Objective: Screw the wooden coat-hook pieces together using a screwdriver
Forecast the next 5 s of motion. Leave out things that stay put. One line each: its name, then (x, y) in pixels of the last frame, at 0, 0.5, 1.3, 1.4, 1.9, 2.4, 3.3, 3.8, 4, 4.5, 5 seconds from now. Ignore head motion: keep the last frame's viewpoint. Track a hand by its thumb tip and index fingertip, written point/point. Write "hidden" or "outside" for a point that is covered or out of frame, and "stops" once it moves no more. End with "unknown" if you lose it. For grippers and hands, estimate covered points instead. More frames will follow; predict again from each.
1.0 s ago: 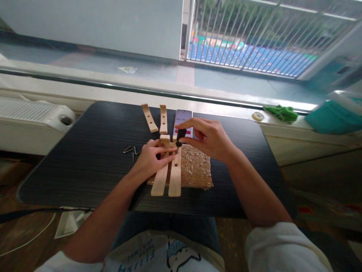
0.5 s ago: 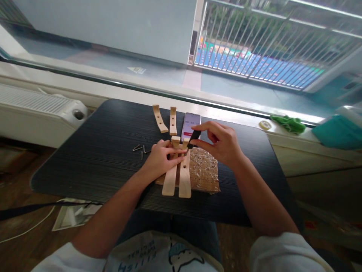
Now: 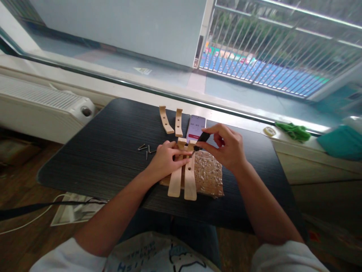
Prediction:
right hand: (198, 141)/(202, 134) (195, 143)/(205, 137) (209, 144)/(206, 140) (209, 146)/(206, 141) (206, 145)/(201, 137) (202, 145)/(202, 139) (199, 141)/(207, 139) (199, 141)/(207, 139) (203, 144)/(205, 138) (204, 144)/(203, 140) (202, 144)/(194, 138)

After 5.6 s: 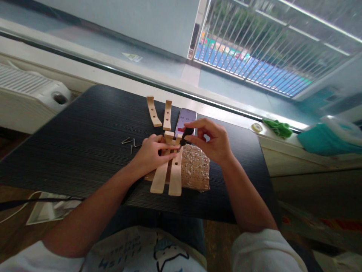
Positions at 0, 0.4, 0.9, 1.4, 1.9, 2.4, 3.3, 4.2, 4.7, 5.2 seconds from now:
right hand: (185, 137)/(183, 126) (183, 136)/(187, 127) (183, 135)/(189, 129) (183, 133)/(193, 129) (182, 136)/(190, 130) (191, 136)/(188, 129) (190, 137)/(186, 130) (187, 136)/(188, 128) (186, 135)/(188, 127) (185, 135)/(191, 128)

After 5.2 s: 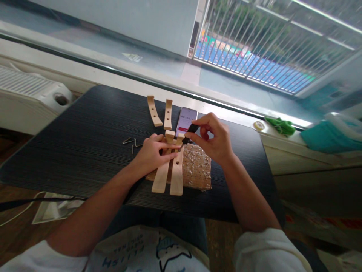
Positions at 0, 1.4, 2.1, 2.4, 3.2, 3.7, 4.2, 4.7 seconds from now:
right hand: (185, 134)/(191, 127) (183, 134)/(191, 129) (195, 139)/(190, 134) (194, 138)/(186, 131) (189, 137)/(190, 131) (185, 135)/(194, 131) (185, 134)/(194, 130) (189, 134)/(190, 129)

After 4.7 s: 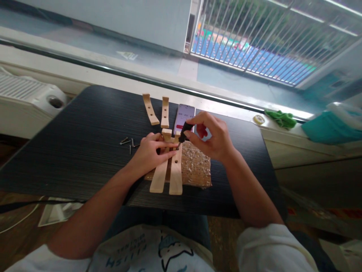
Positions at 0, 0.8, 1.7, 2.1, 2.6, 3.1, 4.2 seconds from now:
right hand: (185, 131)/(186, 127) (189, 133)/(181, 126) (183, 136)/(185, 129) (184, 131)/(187, 124) (182, 132)/(187, 127) (182, 133)/(187, 125) (184, 137)/(180, 132)

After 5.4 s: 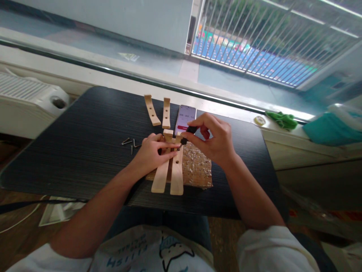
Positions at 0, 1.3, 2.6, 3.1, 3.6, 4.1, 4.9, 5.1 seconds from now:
right hand: (183, 134)/(188, 130) (191, 137)/(186, 132) (187, 137)/(183, 129) (186, 136)/(187, 129) (184, 136)/(193, 134) (183, 135)/(193, 133) (191, 137)/(179, 130) (189, 137)/(178, 127)

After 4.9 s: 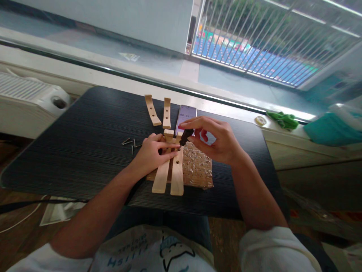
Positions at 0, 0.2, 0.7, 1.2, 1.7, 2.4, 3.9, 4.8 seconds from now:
right hand: (191, 137)/(180, 130) (190, 138)/(179, 127) (186, 137)/(181, 129) (183, 136)/(188, 129) (182, 135)/(192, 132) (181, 135)/(193, 131) (193, 135)/(186, 130) (187, 135)/(187, 127)

